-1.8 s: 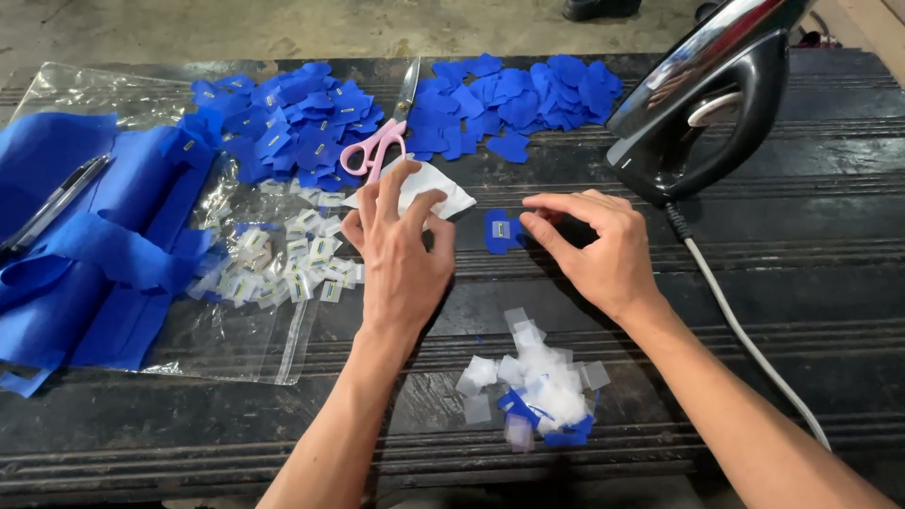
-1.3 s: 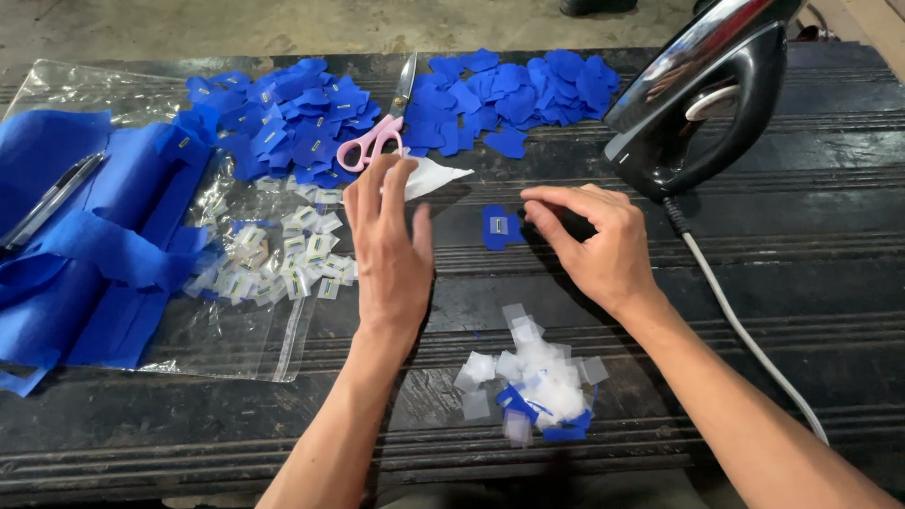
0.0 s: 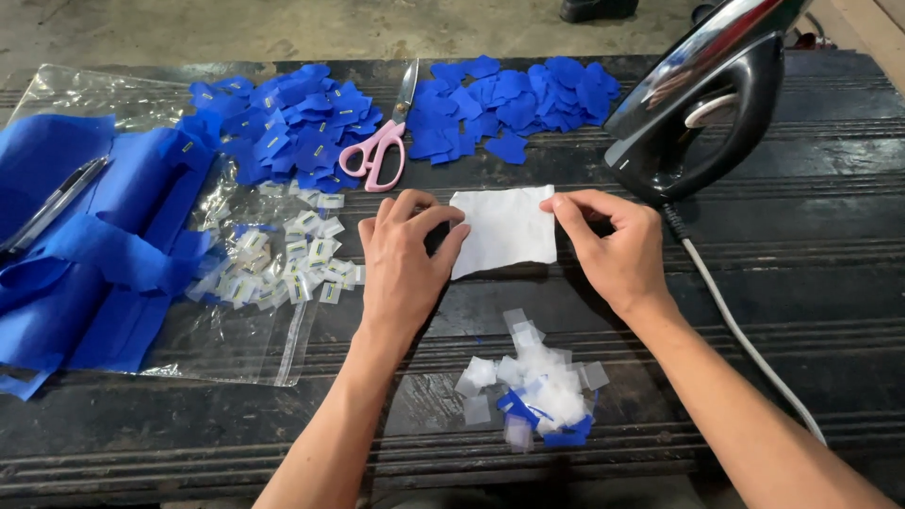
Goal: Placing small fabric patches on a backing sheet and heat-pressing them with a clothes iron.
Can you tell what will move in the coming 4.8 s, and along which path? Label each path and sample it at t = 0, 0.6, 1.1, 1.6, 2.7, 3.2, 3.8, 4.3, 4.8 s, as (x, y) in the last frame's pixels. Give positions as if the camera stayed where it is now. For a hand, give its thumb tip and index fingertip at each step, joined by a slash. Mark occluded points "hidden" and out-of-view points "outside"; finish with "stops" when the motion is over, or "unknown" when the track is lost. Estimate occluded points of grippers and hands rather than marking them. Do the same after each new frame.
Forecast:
black and chrome clothes iron: (701, 99) (701, 99) (701, 99) (701, 99) (628, 81) (643, 189) (627, 226) stops
left hand: (467, 229)/(461, 222) (461, 230)/(455, 225) (495, 262)/(477, 220) (498, 260)/(480, 216) stops
right hand: (553, 196)/(546, 203) (528, 235)/(536, 215) (529, 234)/(536, 217) (542, 225)/(545, 204) (667, 101)/(686, 78) (605, 150)/(665, 134) (592, 213)/(635, 160) (597, 220)/(635, 165) (594, 214)/(632, 160)

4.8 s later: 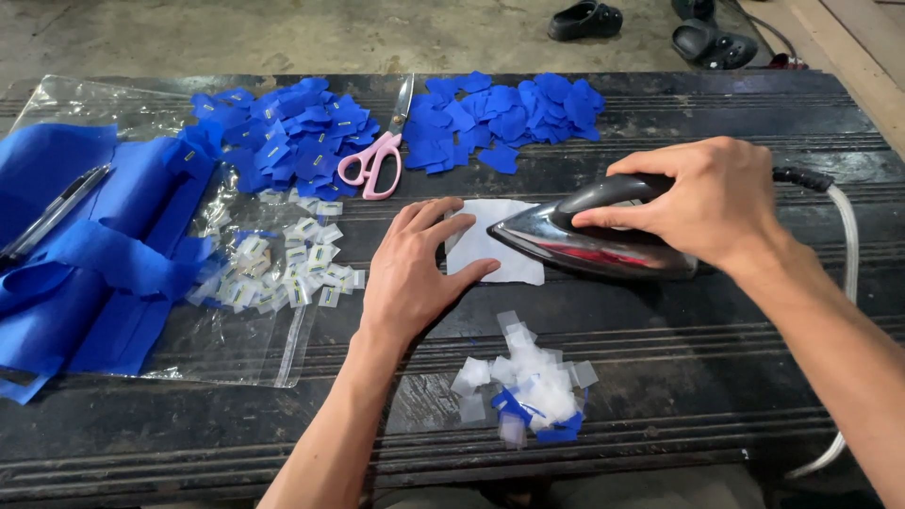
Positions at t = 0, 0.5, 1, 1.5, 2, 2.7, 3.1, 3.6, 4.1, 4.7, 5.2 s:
white pressing sheet: (491, 242) (491, 241) (490, 241) (495, 241) (495, 240) (494, 241) (495, 241) (496, 235) (493, 230) (498, 212) (471, 191)
black and chrome clothes iron: (608, 232) (608, 229) (600, 238) (626, 173) (672, 90) (662, 108) stops
left hand: (498, 263)/(473, 225) (496, 263)/(472, 225) (496, 263)/(472, 222) (496, 263)/(472, 225) (494, 262)/(470, 223) (496, 260)/(474, 222) (502, 273)/(485, 237) (500, 271)/(489, 245) (508, 282)/(489, 244) (482, 239)/(480, 239) (456, 222)/(469, 203)
right hand: (581, 219)/(617, 169) (580, 217)/(614, 172) (576, 227)/(611, 178) (637, 145)/(661, 126) (718, 77)/(721, 110) (697, 111)/(691, 138) (618, 202)/(642, 209) (557, 213)/(556, 203) (556, 207)/(545, 204) (528, 230)/(513, 230) (517, 239)/(503, 237)

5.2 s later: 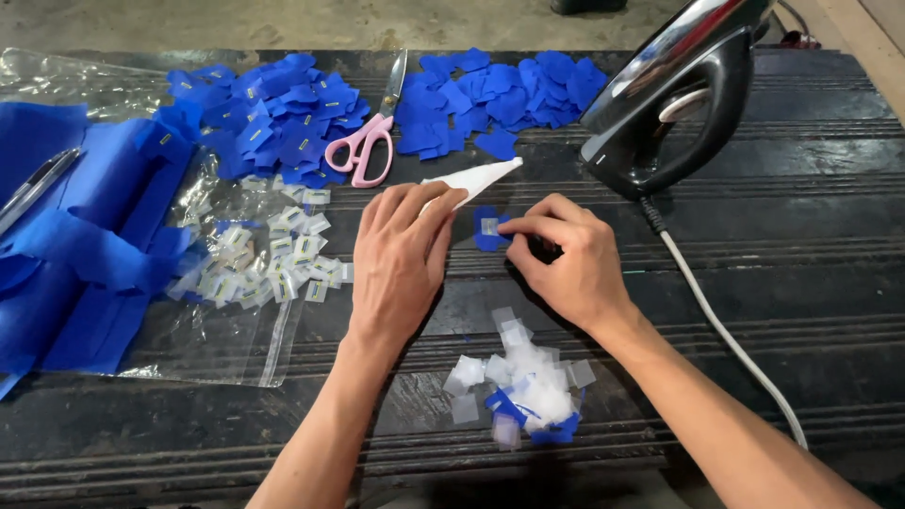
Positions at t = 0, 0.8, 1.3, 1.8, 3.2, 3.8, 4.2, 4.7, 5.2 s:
white pressing sheet: (468, 182) (438, 203) (430, 198) (429, 197) (429, 185) stops
left hand: (451, 216)/(465, 195) (430, 215)/(424, 212) (432, 210)/(414, 209) (439, 211)/(413, 204) (466, 214)/(420, 186) (488, 236)/(479, 211) (485, 243)/(479, 214) stops
right hand: (516, 233)/(502, 231) (518, 231)/(502, 229) (517, 230)/(502, 231) (517, 232)/(503, 231) (518, 229)/(504, 229) (511, 223)/(504, 210) (494, 232)/(497, 216) stops

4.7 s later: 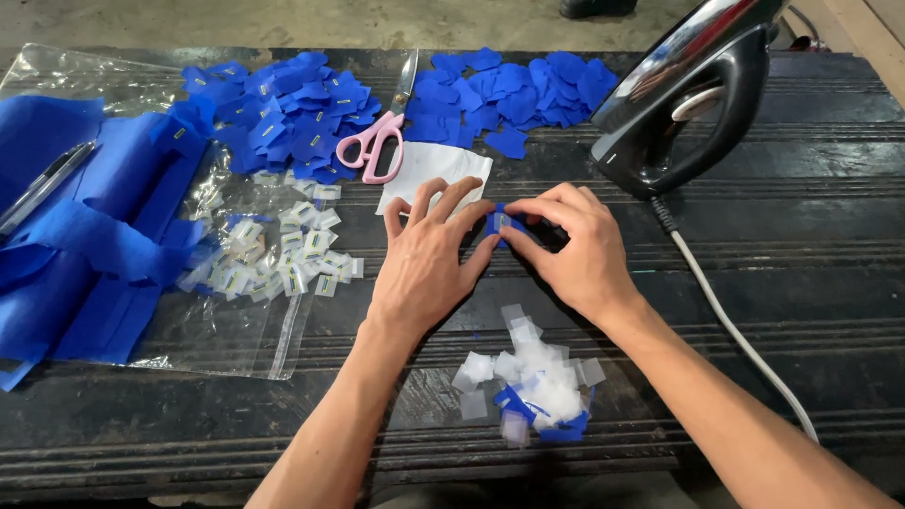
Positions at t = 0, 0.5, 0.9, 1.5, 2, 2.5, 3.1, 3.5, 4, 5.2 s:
small clear label backing film: (502, 222) (503, 223) (502, 222) (500, 223) (500, 223) (501, 221) (520, 255) (518, 323) hidden hidden
left hand: (492, 240)/(489, 212) (492, 240)/(491, 210) (492, 241)/(491, 211) (490, 241)/(493, 211) (489, 241)/(492, 211) (489, 241)/(492, 210) (488, 240)/(491, 209) (489, 242)/(490, 212) (488, 241)/(491, 211) (450, 222)/(447, 196)
right hand: (501, 230)/(505, 209) (501, 230)/(504, 210) (502, 229)/(504, 209) (507, 231)/(506, 220) (504, 230)/(505, 223) (506, 222)/(507, 219) (522, 237)/(525, 241) (526, 314)/(523, 293) (526, 240)/(513, 231) (527, 234)/(523, 227)

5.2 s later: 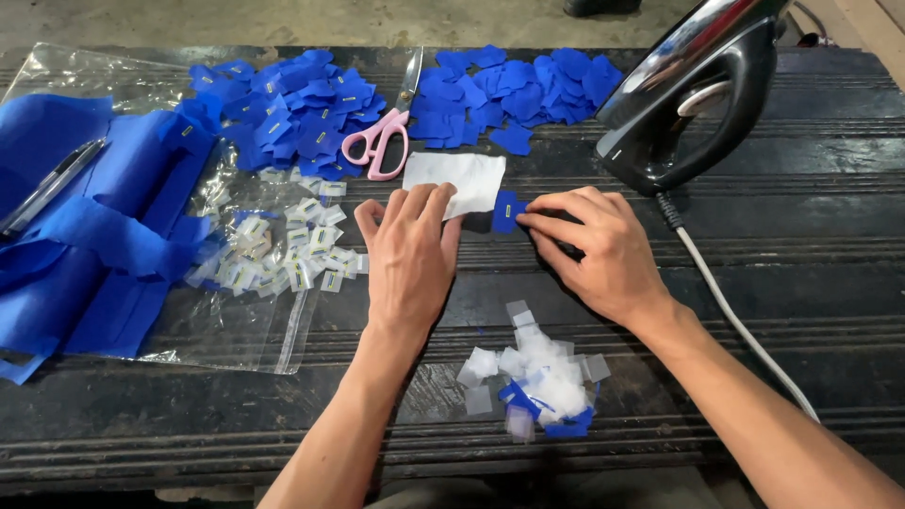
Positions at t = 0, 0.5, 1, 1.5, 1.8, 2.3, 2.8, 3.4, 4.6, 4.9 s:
white pressing sheet: (454, 184) (503, 209) (504, 218) stops
black and chrome clothes iron: (692, 89) (692, 89) (692, 89) (692, 89) (692, 89) (681, 69) (639, 135) (633, 222) (661, 113) (666, 75)
left hand: (455, 218)/(452, 192) (501, 245)/(501, 238) (497, 237)/(490, 212) (502, 238)/(490, 211) (501, 238)/(489, 210) (504, 239)/(489, 212) stops
right hand: (532, 230)/(528, 222) (579, 198)/(568, 203) (535, 223)/(540, 216) (702, 130)/(764, 137) (709, 127)/(736, 117) (709, 88)/(718, 86) (657, 107)/(658, 108) (599, 192)/(642, 168) (684, 62)/(692, 85) (727, 41)/(718, 61)

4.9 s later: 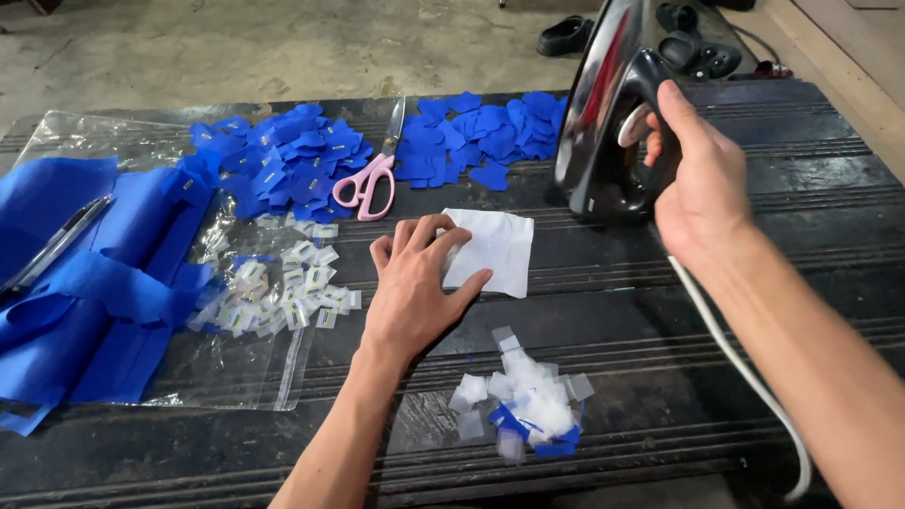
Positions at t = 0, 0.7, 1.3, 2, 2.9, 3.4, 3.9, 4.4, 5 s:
white pressing sheet: (488, 252) (483, 253) (478, 240) (462, 220) (432, 238) (425, 230) (412, 228) stops
black and chrome clothes iron: (615, 120) (633, 128) stops
blue fabric patch with label: hidden hidden (501, 248) (485, 243) (483, 261) (482, 262) (481, 259) (481, 239) (386, 194)
left hand: (489, 275)/(467, 241) (502, 301)/(478, 249) (473, 255)/(465, 263) (441, 235)/(447, 238) (449, 236)/(427, 219) (453, 238)/(421, 219) (483, 274)/(468, 246) (479, 262)/(464, 216) (390, 201)/(378, 178)
right hand: (661, 93)/(657, 107) (671, 140)/(694, 169) (541, 248)/(533, 239) (514, 253)/(499, 249) (513, 258)/(502, 262) (511, 258)/(502, 264) (497, 267)/(494, 248) (495, 260)/(501, 256) (490, 257)/(491, 261)

